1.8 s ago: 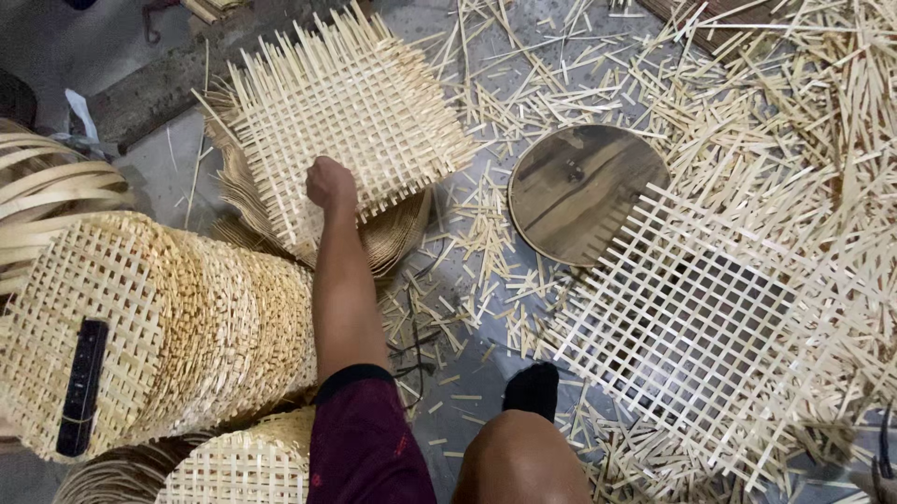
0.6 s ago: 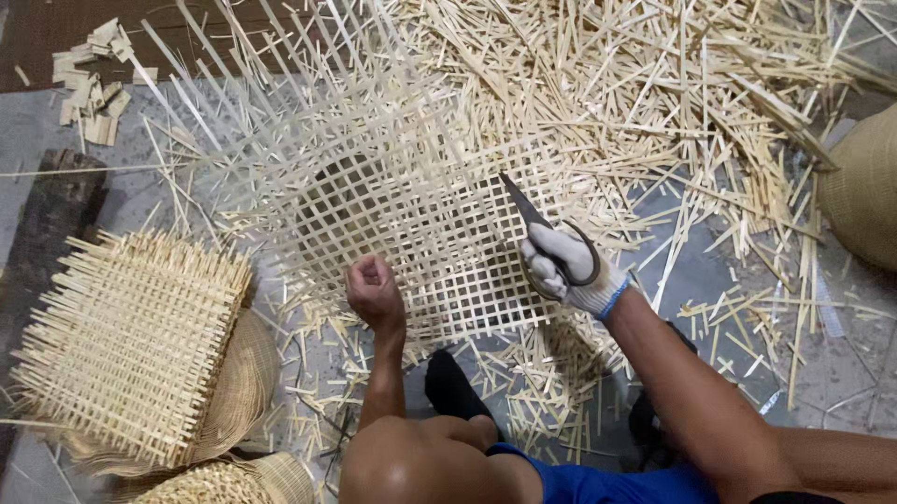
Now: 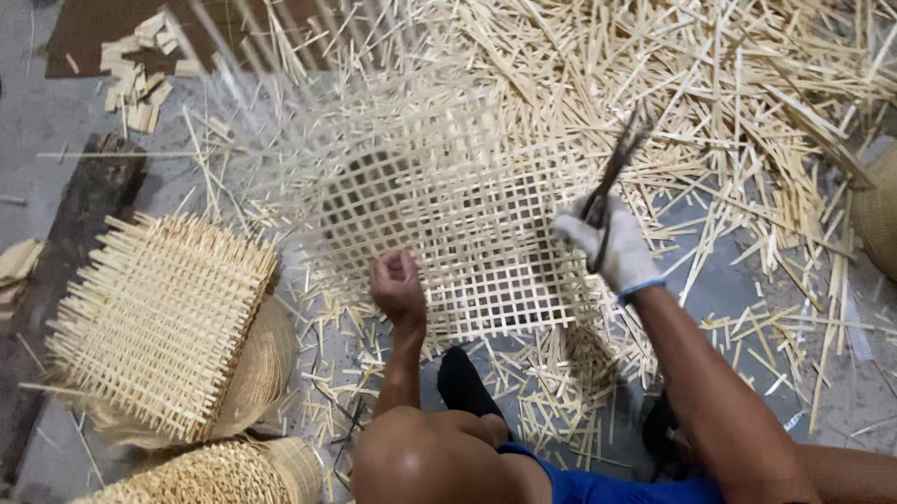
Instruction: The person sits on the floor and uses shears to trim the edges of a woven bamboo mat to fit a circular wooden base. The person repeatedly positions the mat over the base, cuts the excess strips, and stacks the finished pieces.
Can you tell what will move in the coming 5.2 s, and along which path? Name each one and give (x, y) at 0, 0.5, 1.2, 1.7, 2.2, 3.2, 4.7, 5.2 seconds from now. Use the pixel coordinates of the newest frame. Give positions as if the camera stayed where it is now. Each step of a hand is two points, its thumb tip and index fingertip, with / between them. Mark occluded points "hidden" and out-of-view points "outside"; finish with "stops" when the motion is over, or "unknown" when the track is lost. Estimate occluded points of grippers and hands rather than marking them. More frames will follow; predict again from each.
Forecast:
round wooden disc: (370, 207) (370, 207) (370, 207) (370, 207) (370, 207) (370, 207) (474, 230) (485, 230)
black metal shears: (605, 189) (635, 195) (587, 227) (592, 228) (588, 233) (608, 233) (581, 224) (589, 227)
woven bamboo mat with long loose ends: (406, 189) (484, 222) (488, 247) (480, 246) (481, 249) (485, 242) (462, 204) (479, 208)
left hand: (404, 251)/(401, 256) (389, 267)/(380, 257) (407, 287)/(403, 285) (403, 290)/(399, 291) (406, 292)/(403, 295) (379, 284)/(375, 288) (429, 294)/(434, 302) (438, 293)/(441, 306)
right hand: (568, 204)/(570, 209) (593, 220)/(600, 209) (571, 248)/(592, 247) (569, 251)/(594, 243) (570, 255)/(593, 249) (580, 251)/(590, 250) (555, 247)/(567, 245) (565, 252)/(577, 246)

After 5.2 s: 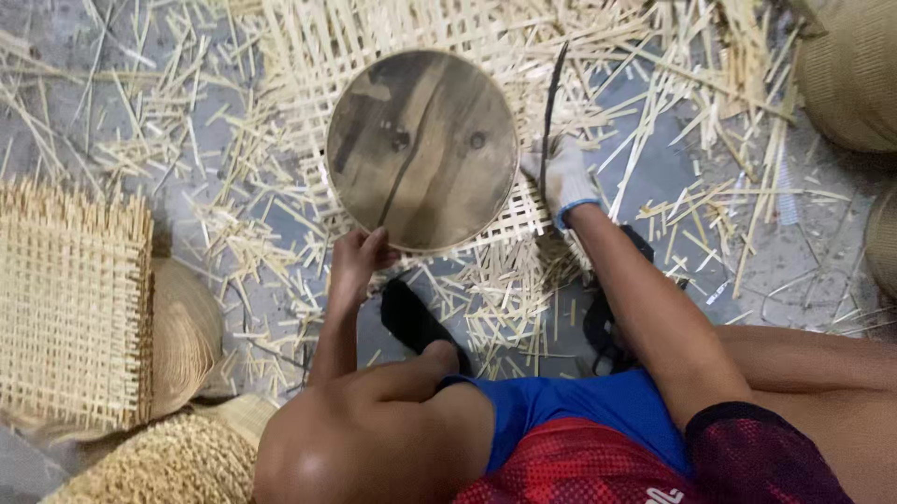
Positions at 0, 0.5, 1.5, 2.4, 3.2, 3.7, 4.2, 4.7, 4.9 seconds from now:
black metal shears: (547, 126) (575, 132) (485, 272) (492, 240) (499, 215) (508, 206) (517, 210) (509, 199) (507, 185)
left hand: (380, 230)/(387, 243) (283, 210)/(294, 222) (454, 147)/(411, 117) (455, 150)/(414, 118) stops
right hand: (521, 160)/(534, 150) (542, 152)/(551, 150) (470, 286)/(483, 283) (473, 254)/(478, 265) (484, 224)/(496, 231) (489, 212)/(499, 226) (521, 250)/(530, 251) (499, 214)/(514, 222) (497, 201)/(510, 208)

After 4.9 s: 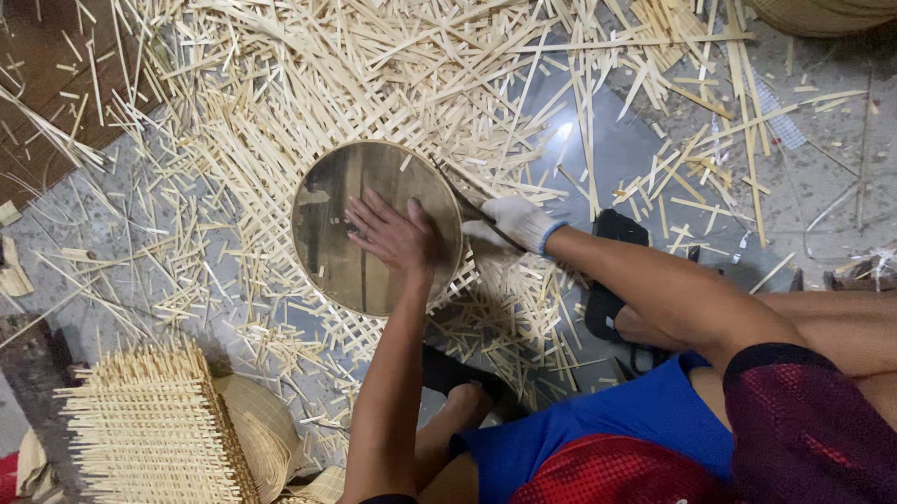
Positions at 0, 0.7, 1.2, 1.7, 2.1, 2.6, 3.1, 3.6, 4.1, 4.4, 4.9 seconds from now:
black metal shears: (474, 209) (467, 184) (463, 169) (445, 154) (438, 143) (423, 134) (404, 123) (402, 128) (399, 128) (384, 120) (387, 122)
left hand: (412, 201)/(365, 190) (415, 203)/(370, 192) (417, 202)/(370, 191) (423, 207)/(373, 194) (429, 204)/(378, 191) (435, 198)/(381, 184) (434, 195)/(384, 182) (442, 193)/(389, 180) (449, 192)/(393, 178) (454, 192)/(399, 175) (459, 190)/(403, 173)
right hand: (464, 233)/(489, 226) (460, 207)/(489, 198) (458, 190)/(487, 181) (445, 173)/(471, 159) (434, 162)/(462, 146) (428, 149)/(452, 126) (404, 134)/(432, 110) (417, 121)/(426, 111) (412, 118)/(419, 107) (396, 116)/(399, 101) (393, 113)/(397, 92)

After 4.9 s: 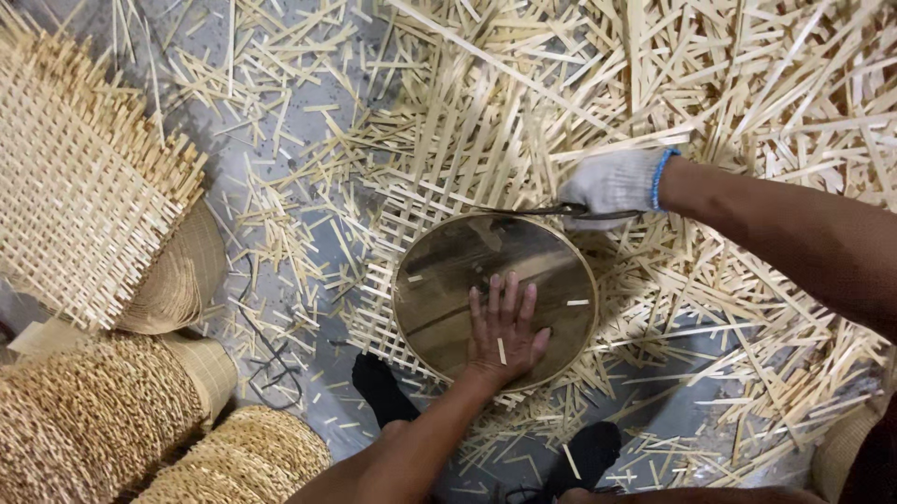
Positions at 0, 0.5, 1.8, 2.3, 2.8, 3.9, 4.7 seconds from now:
black metal shears: (558, 210) (547, 200) (665, 109) (715, 318) (627, 151) (799, 400) (599, 357)
left hand: (546, 330)/(530, 285) (553, 335)/(537, 288) (566, 340)/(544, 295) (574, 343)/(552, 294) (593, 357)/(573, 311) (465, 214)/(466, 199) (537, 388)/(568, 332)
right hand: (573, 217)/(595, 203) (565, 200)/(578, 191) (666, 129)/(673, 121) (713, 362)/(734, 362) (639, 175)/(651, 172) (752, 402)/(762, 404) (543, 381)/(560, 356)

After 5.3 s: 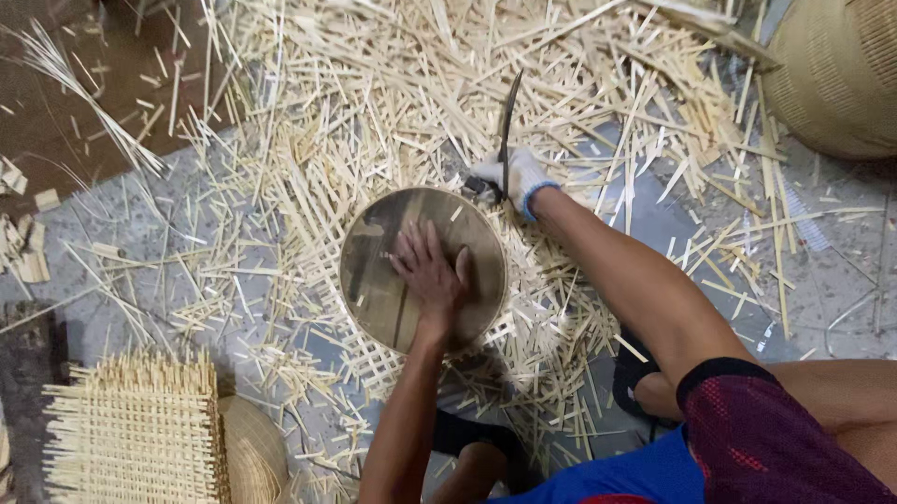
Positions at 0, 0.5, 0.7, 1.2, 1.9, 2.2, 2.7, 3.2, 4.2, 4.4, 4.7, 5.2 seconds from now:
black metal shears: (505, 147) (469, 154) (410, 141) (358, 174) (538, 276) (520, 276) (498, 344) (492, 316) (491, 298) (493, 295) (498, 289) (504, 273)
woven bamboo mat with long loose ends: (395, 269) (395, 269) (395, 269) (393, 281) (445, 240) stops
small black binder clip: (478, 186) (455, 196) (455, 196) (473, 192) (440, 349) (422, 341) stops
left hand: (465, 248)/(427, 221) (465, 245)/(421, 222) (495, 338)/(491, 332) (455, 349)/(472, 351) (360, 218)/(347, 207) (397, 214)/(368, 194) (436, 225)/(397, 209) (434, 227)/(396, 209) stops
right hand: (475, 171)/(482, 173) (450, 182)/(480, 165) (416, 169)/(428, 155) (374, 209)/(364, 192) (503, 293)/(508, 294) (488, 290)/(499, 288) (486, 362)/(501, 355) (482, 318)/(498, 328) (483, 301)/(505, 299) (486, 297)/(502, 298) (492, 296)/(510, 309) (498, 278)/(511, 283)

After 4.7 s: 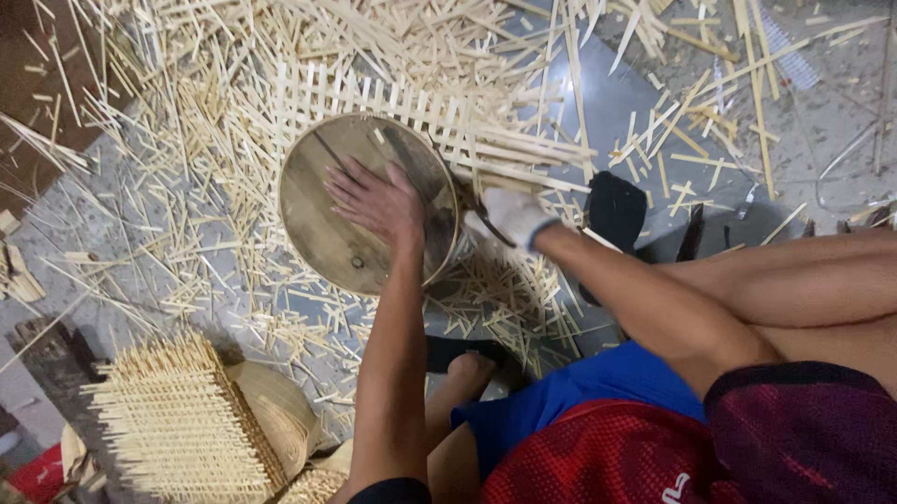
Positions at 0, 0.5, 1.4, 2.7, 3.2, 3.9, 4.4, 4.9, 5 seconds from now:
round wooden disc: (369, 204) (369, 204) (369, 204) (369, 204) (369, 204) (371, 248) (364, 211) stops
black metal shears: (479, 210) (476, 192) (455, 152) (418, 113) (388, 35) (465, 181) (483, 194) (480, 252) (475, 243)
woven bamboo mat with long loose ends: (392, 171) (392, 171) (392, 171) (392, 171) (392, 171) (390, 210) (392, 186) stops
left hand: (389, 167)/(343, 160) (391, 169)/(345, 160) (392, 171)/(345, 163) (396, 171)/(347, 162) (402, 167)/(355, 162) (290, 233)/(289, 233) (396, 161)/(356, 148) (403, 169)/(357, 158) (401, 170)/(356, 158)
right hand: (473, 219)/(498, 228) (469, 200)/(489, 201) (457, 172)/(484, 180) (429, 88)/(440, 77) (391, 87)/(410, 94) (449, 217)/(459, 209) (464, 214)/(469, 211) (473, 264)/(484, 251) (471, 251)/(481, 236)

